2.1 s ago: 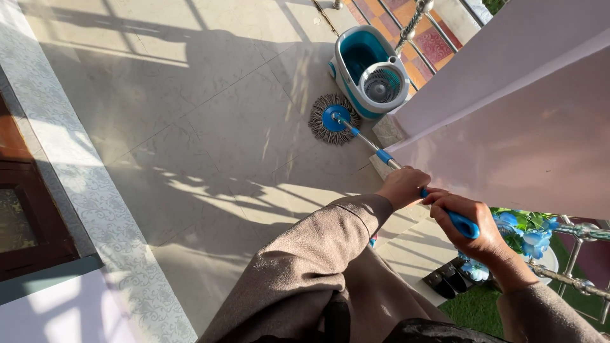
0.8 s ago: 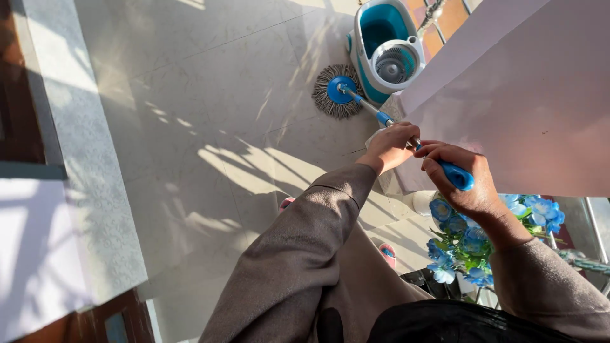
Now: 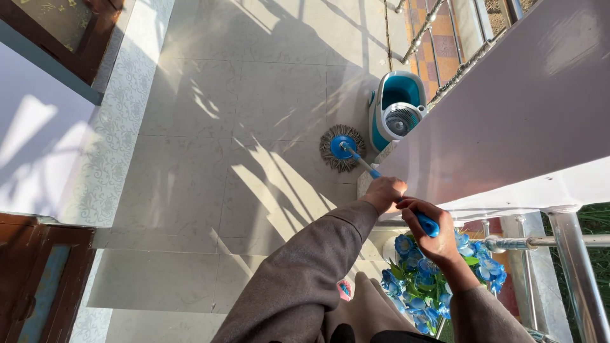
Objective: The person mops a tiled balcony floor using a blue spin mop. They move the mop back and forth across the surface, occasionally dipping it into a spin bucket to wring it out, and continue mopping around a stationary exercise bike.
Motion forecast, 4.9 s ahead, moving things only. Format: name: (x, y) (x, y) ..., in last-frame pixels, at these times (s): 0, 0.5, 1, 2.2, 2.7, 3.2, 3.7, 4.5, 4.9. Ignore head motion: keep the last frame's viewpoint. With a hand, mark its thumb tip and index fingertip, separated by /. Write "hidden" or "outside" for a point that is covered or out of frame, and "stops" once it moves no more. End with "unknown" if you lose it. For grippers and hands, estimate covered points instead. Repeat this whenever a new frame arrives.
blue spin mop: (373, 171) (361, 224) (370, 139) (315, 152) (279, 118) (274, 172) (208, 121) (167, 135) (104, 104)
left hand: (401, 194)/(400, 196) (406, 248)/(395, 246) (373, 168)/(379, 161) (339, 184)/(338, 185) (292, 149)/(301, 142) (305, 195)/(301, 197) (236, 148)/(238, 149) (207, 156)/(212, 159) (150, 128)/(160, 131)
right hand: (403, 210)/(402, 221) (411, 273)/(405, 277) (376, 185)/(377, 186) (344, 205)/(348, 207) (285, 161)/(285, 159) (305, 231)/(307, 230) (209, 169)/(211, 168) (171, 181)/(170, 177) (92, 140)/(91, 136)

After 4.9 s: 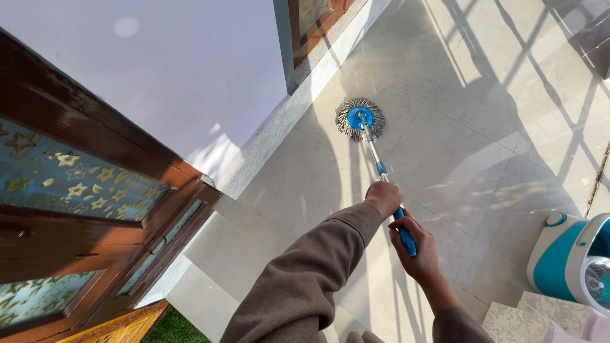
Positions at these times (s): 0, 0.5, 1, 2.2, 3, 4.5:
blue spin mop: (380, 167) (337, 157) (344, 206) (403, 221) outside outside
left hand: (389, 195)/(392, 200) (347, 187)/(349, 191) (359, 221)/(361, 223) (402, 229)/(404, 225) outside outside
right hand: (389, 231)/(388, 225) (347, 226)/(346, 220) (378, 290)/(387, 299) (458, 315)/(464, 321) outside outside

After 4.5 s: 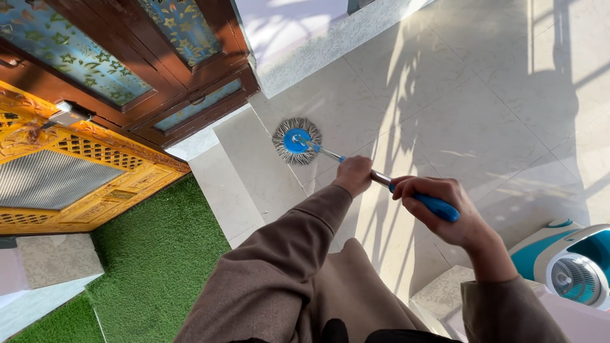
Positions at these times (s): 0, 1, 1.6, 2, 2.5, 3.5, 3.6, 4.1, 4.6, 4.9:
blue spin mop: (341, 159) (258, 98) (350, 169) (337, 99) (388, 116) (301, 241) (293, 238) (300, 204) (242, 219) (300, 217)
left hand: (368, 175)/(366, 173) (291, 117)/(293, 118) (394, 186)/(385, 189) (346, 131)/(349, 123) (414, 161)/(408, 158) (332, 263)/(333, 257) (327, 255)/(329, 251) (306, 231)/(316, 225) (268, 255)/(265, 250) (318, 241)/(316, 245)
right hand: (406, 198)/(409, 206) (282, 109)/(284, 115) (411, 217)/(404, 217) (342, 143)/(341, 140) (418, 157)/(413, 157) (288, 315)/(288, 325) (278, 306)/(278, 315) (281, 238)/(285, 237) (223, 253)/(228, 255) (265, 249)/(268, 249)

